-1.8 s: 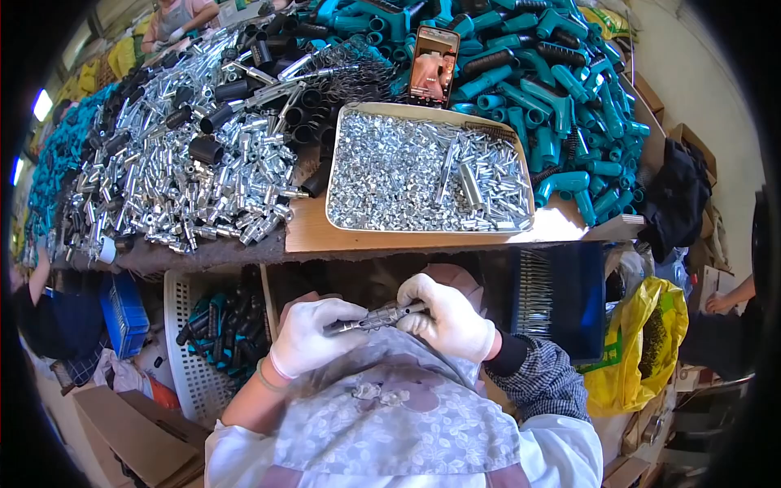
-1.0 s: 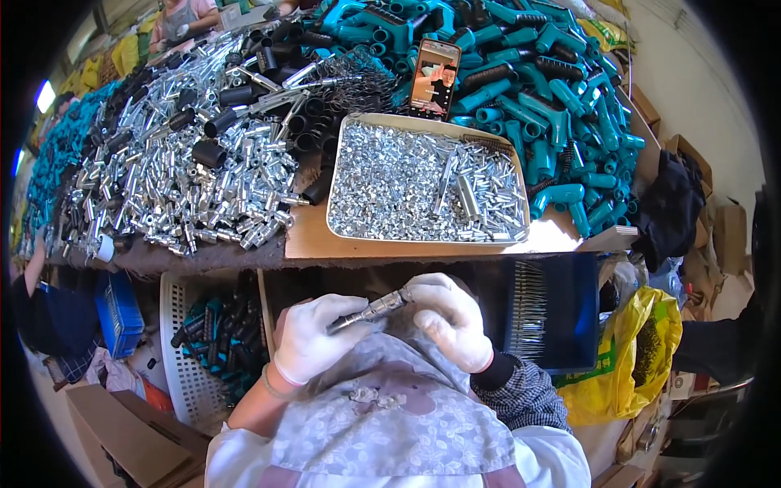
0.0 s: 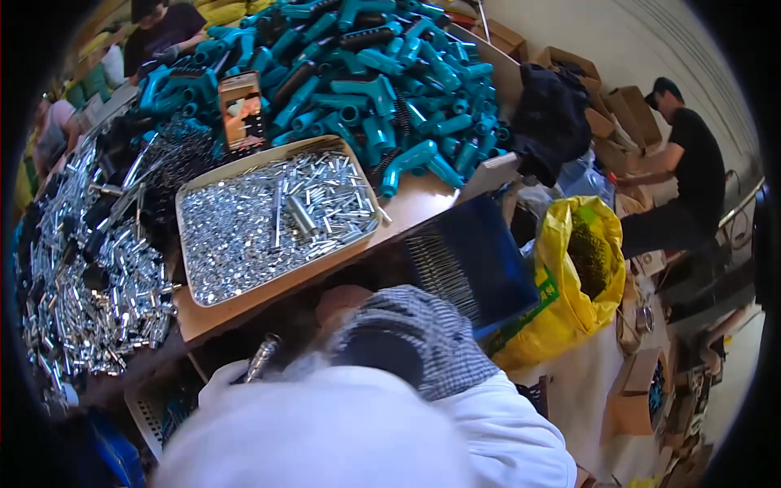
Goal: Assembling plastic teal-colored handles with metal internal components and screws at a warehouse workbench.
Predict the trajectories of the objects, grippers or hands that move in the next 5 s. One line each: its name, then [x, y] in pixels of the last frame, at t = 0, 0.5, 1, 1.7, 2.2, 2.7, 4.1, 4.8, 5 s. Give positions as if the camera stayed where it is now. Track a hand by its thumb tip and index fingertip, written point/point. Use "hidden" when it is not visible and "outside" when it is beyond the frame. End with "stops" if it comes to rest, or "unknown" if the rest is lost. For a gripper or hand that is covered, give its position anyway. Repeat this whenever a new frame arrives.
metal valve tube assembly: [260, 361] [254, 359] [256, 357] [268, 345] [263, 343] [253, 349] [286, 404] [306, 356] [298, 362]
teal slotted plastic barrel: hidden hidden hidden hidden [330, 121] [303, 168] [316, 381] [306, 359] [298, 366]
left hand: [273, 376]/[251, 367] [250, 381]/[241, 362] [257, 374]/[247, 360] [270, 366]/[255, 348] [265, 364]/[252, 346] [256, 371]/[240, 353] [314, 408]/[299, 371] [314, 385]/[297, 353] [306, 390]/[288, 359]

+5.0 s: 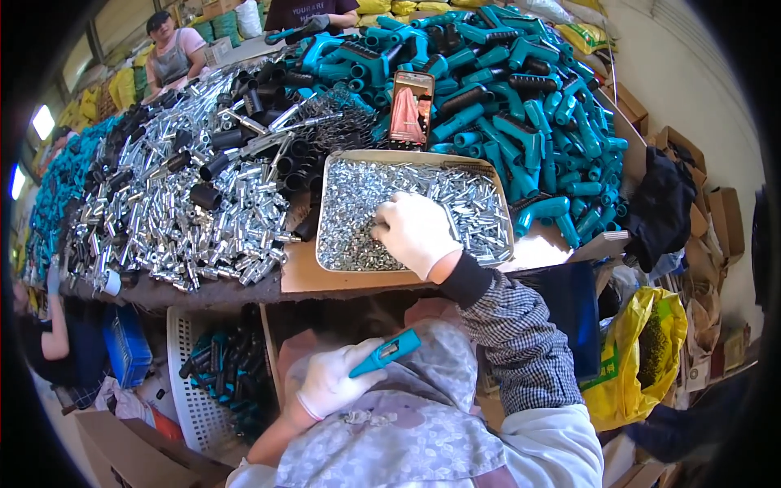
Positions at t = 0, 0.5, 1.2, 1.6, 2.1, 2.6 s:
metal valve tube assembly: [388, 349] [369, 342] [369, 349] [370, 347] [372, 343] [373, 339]
teal slotted plastic barrel: [386, 353] [366, 346] [358, 356] [353, 358] [372, 368] [373, 339]
left hand: [382, 376]/[380, 343] [362, 368]/[358, 340] [361, 372]/[357, 350] [363, 371]/[358, 347] [373, 383]/[374, 352] [363, 362]/[359, 329]
right hand: [378, 227]/[386, 224] [385, 317]/[381, 311] [389, 348]/[385, 343] [381, 358]/[379, 352] [382, 371]/[392, 365] [401, 234]/[408, 228]

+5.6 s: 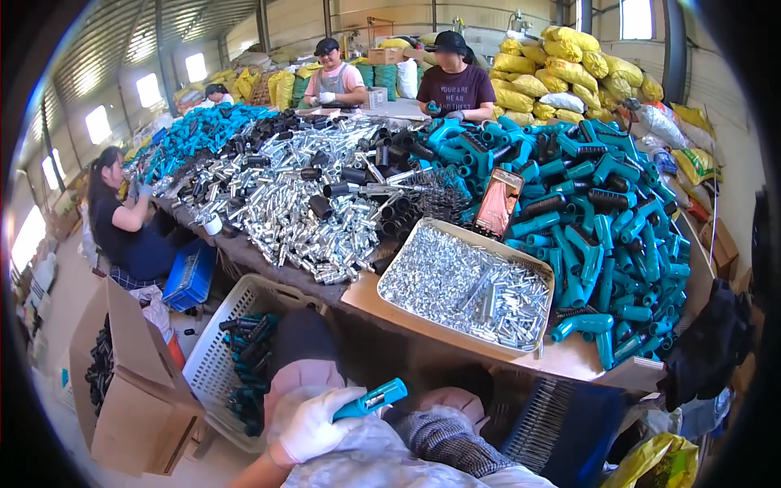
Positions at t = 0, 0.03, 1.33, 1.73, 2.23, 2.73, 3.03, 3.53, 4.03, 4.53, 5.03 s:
teal slotted plastic barrel: [372, 399] [366, 399] [359, 388] [362, 363] [382, 355] [396, 350] [399, 338] [401, 323] [399, 323] [384, 339] [368, 353]
left hand: [362, 423]/[357, 394] [363, 422]/[359, 393] [345, 405]/[354, 382] [347, 377]/[357, 359] [367, 370]/[377, 356] [374, 363]/[387, 354] [376, 353]/[388, 341] [376, 350]/[385, 336] [376, 350]/[385, 338] [368, 361]/[379, 344] [352, 364]/[370, 357]
right hand: [421, 431]/[423, 428] [422, 431]/[425, 427] [403, 363]/[405, 366] [426, 278]/[431, 272] [442, 269]/[445, 265] [432, 280]/[430, 277] [418, 332]/[423, 327] [381, 349]/[385, 348] [380, 353]/[383, 348] [374, 355]/[386, 346] [363, 365]/[372, 347]

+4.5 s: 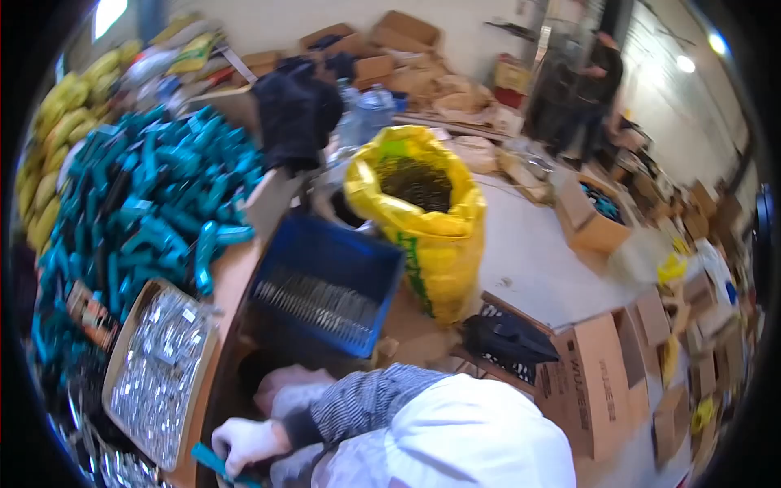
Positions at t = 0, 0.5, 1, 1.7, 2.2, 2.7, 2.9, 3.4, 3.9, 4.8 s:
teal slotted plastic barrel: [217, 464] [235, 479] [234, 473] outside outside [259, 469] [260, 462] [249, 466] [291, 476] [284, 452]
black plastic sleeve: [145, 456] [145, 456] [145, 456] [144, 455] [143, 454] [228, 435] [227, 421] [236, 422] [259, 450] [283, 429]
left hand: [242, 480]/[225, 467] outside/[240, 477] outside/[237, 475] outside outside outside/[260, 470] [264, 483]/[266, 460] [258, 483]/[256, 463] [280, 485]/[282, 458] [299, 438]/[268, 428]
right hand: [235, 475]/[225, 461] [248, 485]/[229, 475] [242, 482]/[227, 472] [154, 460]/[152, 457] [153, 460]/[134, 453] [229, 430]/[206, 424] [220, 419]/[197, 400] [233, 415]/[214, 409] [261, 445]/[230, 440] [223, 367]/[210, 365]

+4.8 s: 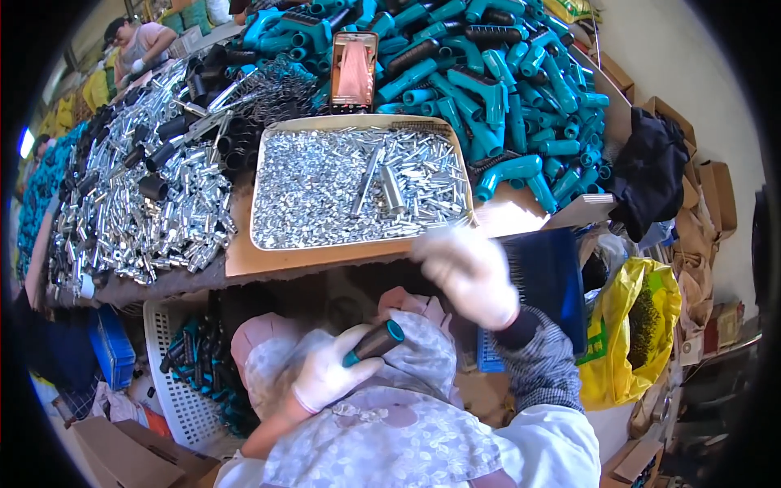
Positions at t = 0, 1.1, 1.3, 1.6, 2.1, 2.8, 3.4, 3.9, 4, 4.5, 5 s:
teal slotted plastic barrel: [355, 356] [316, 395] [312, 405] [294, 409] [293, 368] [306, 341] [309, 335] [293, 342] [289, 343] [300, 359] [301, 363]
black plastic sleeve: [377, 340] [335, 383] [333, 396] [311, 399] [311, 357] [328, 330] [331, 317] [310, 321] [306, 323] [320, 342] [321, 350]
dark coil spring: [420, 127] [442, 131] [446, 132] hidden hidden hidden [358, 297] [339, 296] [334, 297] [356, 318] hidden
teal pistol handle with black grip: [492, 35] [492, 35] [492, 35] [492, 35] [492, 35] [492, 35] [487, 40] [496, 10] [497, 77] [396, 258] [355, 294]
left hand: [381, 365]/[373, 328] [345, 407]/[333, 367] [336, 420]/[326, 376] [325, 424]/[309, 382] [320, 378]/[309, 338] [335, 353]/[330, 312] [340, 345]/[329, 304] [331, 349]/[312, 304] [327, 350]/[310, 307] [331, 370]/[316, 327] [326, 374]/[311, 336]
right hand: [429, 267]/[422, 253] [435, 120]/[443, 112] [439, 133]/[445, 121] [421, 129]/[425, 120] [321, 332]/[326, 326] [336, 317]/[328, 303] [504, 45]/[498, 32] [505, 30]/[513, 24] [496, 77]/[488, 71] [408, 262]/[391, 241] [376, 300]/[353, 270]

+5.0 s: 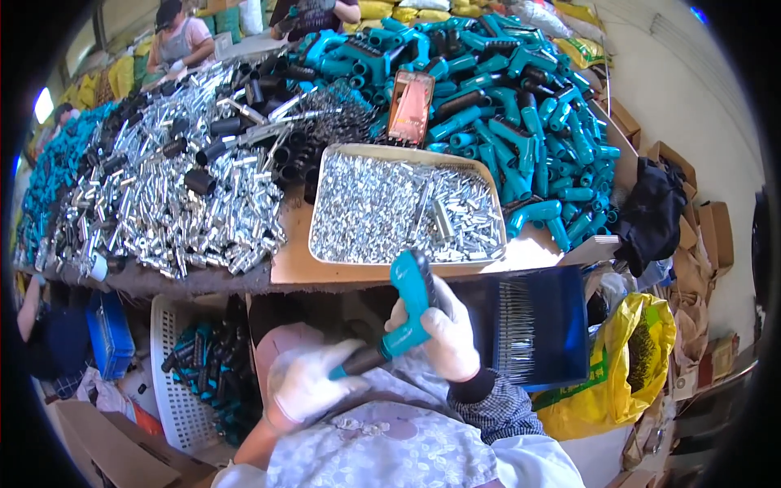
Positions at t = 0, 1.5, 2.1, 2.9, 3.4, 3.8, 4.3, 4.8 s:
metal valve tube assembly: hidden [249, 355] hidden hidden hidden hidden [366, 296] [335, 332]
teal slotted plastic barrel: [339, 371] [315, 363] [311, 376] hidden hidden [334, 379] [381, 330] [361, 354]
black plastic sleeve: [364, 359] [337, 361] [321, 368] [349, 386] [326, 369] [354, 377] hidden hidden
teal pistol handle with black grip: [415, 305] [400, 372] [364, 346] [396, 376] [384, 348] [395, 375] [398, 379] [398, 388]
left hand: [364, 383]/[352, 346] [318, 361]/[319, 352] [330, 379]/[321, 371] [337, 386]/[331, 378] [336, 379]/[325, 362] [329, 378]/[330, 370] [173, 284]/[167, 270] [179, 284]/[178, 268]
right hand: [441, 308]/[407, 285] [384, 362]/[359, 340] [393, 343]/[364, 333] [400, 336]/[386, 322] [417, 312]/[390, 304] [368, 340]/[376, 335] [373, 349]/[368, 336] [359, 369]/[345, 343]

